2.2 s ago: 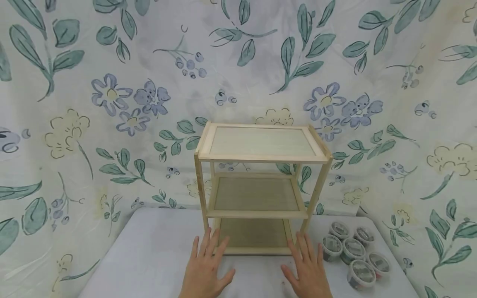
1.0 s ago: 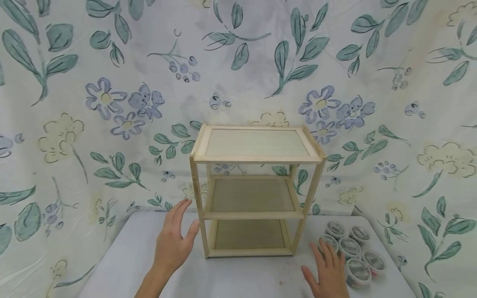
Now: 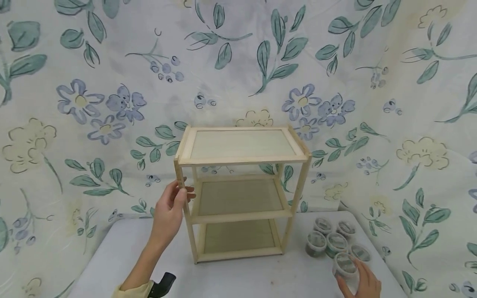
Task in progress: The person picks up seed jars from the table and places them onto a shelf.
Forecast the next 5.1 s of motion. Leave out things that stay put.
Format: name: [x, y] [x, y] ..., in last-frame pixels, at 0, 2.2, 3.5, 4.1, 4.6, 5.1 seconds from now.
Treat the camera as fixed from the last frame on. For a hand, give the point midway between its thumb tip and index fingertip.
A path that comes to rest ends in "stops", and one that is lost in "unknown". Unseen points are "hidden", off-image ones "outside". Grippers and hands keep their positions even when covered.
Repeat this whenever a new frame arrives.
clear seed jar with red label: [345, 267] hidden [323, 264] [278, 238] [253, 210] [235, 178]

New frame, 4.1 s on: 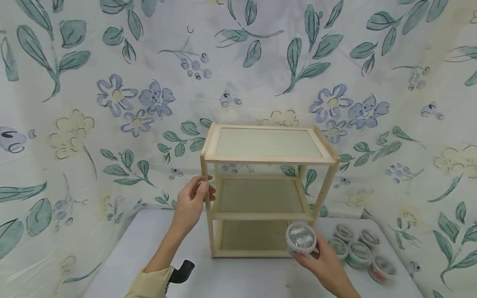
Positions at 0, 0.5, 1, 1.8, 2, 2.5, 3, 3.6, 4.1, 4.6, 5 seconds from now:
clear seed jar with red label: [301, 240] [277, 210] [259, 177] [239, 174] [234, 175] [232, 178] [232, 178] [232, 177] [232, 177] [238, 182] [236, 190]
right hand: [284, 236] [262, 209] [246, 178] [225, 173] [222, 177] [220, 179] [220, 179] [220, 178] [220, 178] [226, 183] [223, 190]

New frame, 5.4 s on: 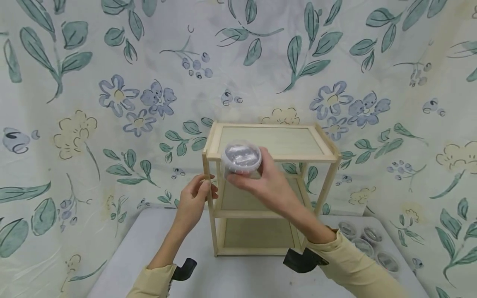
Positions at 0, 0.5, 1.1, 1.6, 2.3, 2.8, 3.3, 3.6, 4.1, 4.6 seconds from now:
clear seed jar with red label: [241, 161] [239, 121] [234, 129] stops
right hand: [224, 162] [226, 123] [220, 130] [221, 131] [248, 128] [313, 116] [384, 182] [397, 233] [377, 256] [372, 257]

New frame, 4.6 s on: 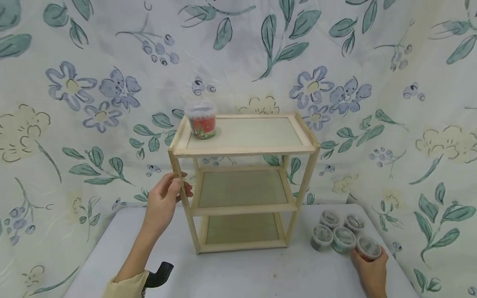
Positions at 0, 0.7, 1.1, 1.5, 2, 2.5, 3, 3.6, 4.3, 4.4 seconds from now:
clear seed jar with red label: [367, 249] [371, 251] [379, 250] [388, 231] [376, 197] [358, 150] [338, 106] [286, 118] stops
right hand: [353, 246] [356, 247] [363, 243] [372, 223] [359, 190] [340, 147] [319, 105] [271, 115] [267, 121] [267, 120]

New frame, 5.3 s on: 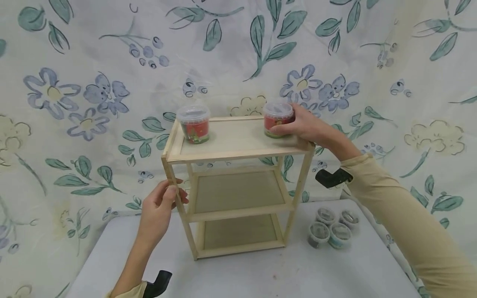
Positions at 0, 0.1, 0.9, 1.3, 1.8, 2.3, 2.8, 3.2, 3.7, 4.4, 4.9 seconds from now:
clear seed jar with green label: [318, 235] [318, 235] [318, 235] [318, 235] [318, 235] [318, 235] [318, 235] [313, 232] [304, 228] [307, 232] [311, 238]
right hand: [261, 120] [261, 120] [298, 114] [320, 134] [318, 203] [319, 231] [315, 235] [302, 227] [289, 221] [293, 227] [295, 231]

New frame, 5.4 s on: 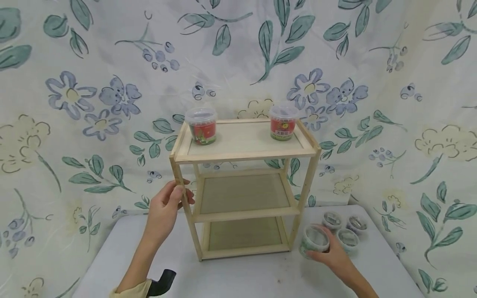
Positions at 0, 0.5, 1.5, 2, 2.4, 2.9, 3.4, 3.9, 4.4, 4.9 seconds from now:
clear seed jar with green label: [314, 242] [301, 237] [245, 192] [236, 184] [227, 186] [213, 185] [210, 190] stops
right hand: [296, 235] [283, 231] [229, 189] [221, 181] [213, 183] [200, 182] [195, 186] [197, 186] [199, 188] [216, 186]

